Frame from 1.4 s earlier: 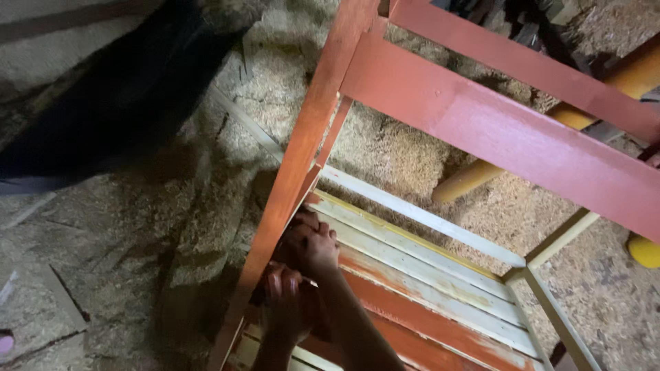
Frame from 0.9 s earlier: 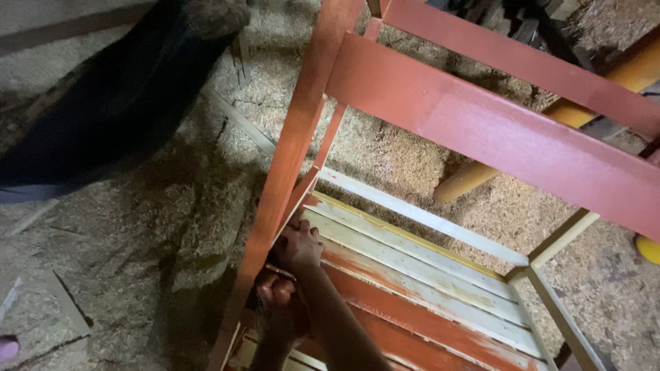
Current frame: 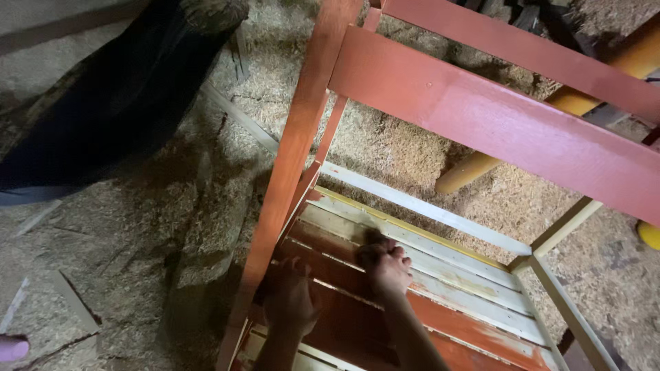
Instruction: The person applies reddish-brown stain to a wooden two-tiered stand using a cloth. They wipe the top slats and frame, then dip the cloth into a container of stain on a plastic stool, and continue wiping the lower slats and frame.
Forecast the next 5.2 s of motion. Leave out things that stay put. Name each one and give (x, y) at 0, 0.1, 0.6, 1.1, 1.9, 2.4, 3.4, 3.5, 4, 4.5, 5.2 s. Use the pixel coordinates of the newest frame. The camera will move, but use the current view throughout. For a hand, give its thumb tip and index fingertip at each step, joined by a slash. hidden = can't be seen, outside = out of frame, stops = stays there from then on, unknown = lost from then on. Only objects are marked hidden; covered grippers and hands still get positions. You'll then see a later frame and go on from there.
stain-soaked reddish-brown cloth: (373, 247) (373, 248) (359, 227) (302, 226) (312, 239) (478, 308) (361, 282) (336, 282) (518, 364) (449, 357) (476, 363)
left hand: (315, 285)/(306, 259) (315, 287)/(306, 260) (314, 286)/(309, 251) (312, 297)/(301, 255) (314, 294)/(302, 260) (317, 299)/(307, 266) (316, 301)/(312, 262) (319, 300)/(314, 258) (361, 312)/(345, 272) (386, 331)/(390, 298) (365, 324)/(368, 297)
right hand: (365, 256)/(371, 249) (361, 255)/(368, 247) (350, 234)/(359, 223) (299, 242)/(286, 214) (300, 259)/(308, 237) (460, 305)/(472, 297) (347, 322)/(374, 296) (328, 316)/(339, 293) (493, 364)/(504, 355) outside outside

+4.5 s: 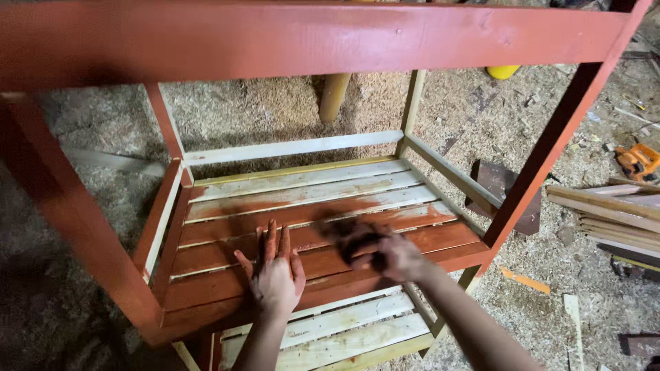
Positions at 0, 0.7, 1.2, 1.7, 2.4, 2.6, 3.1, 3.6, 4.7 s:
stain-soaked reddish-brown cloth: (353, 240) (368, 231) (252, 277) (337, 247) (182, 294) (190, 286) (209, 266) (373, 234) (423, 205)
left hand: (294, 252)/(284, 225) (266, 258)/(260, 235) (229, 274)/(225, 247) (190, 294)/(184, 266) (112, 335)/(112, 307) (109, 330)/(105, 304) (193, 300)/(191, 275) (345, 260)/(344, 236) (372, 252)/(366, 232)
right hand: (361, 261)/(351, 259) (380, 266)/(364, 255) (261, 307)/(238, 296) (351, 253)/(326, 265) (185, 311)/(183, 294) (182, 315)/(158, 286) (198, 296)/(204, 259) (376, 256)/(381, 226) (419, 209)/(428, 182)

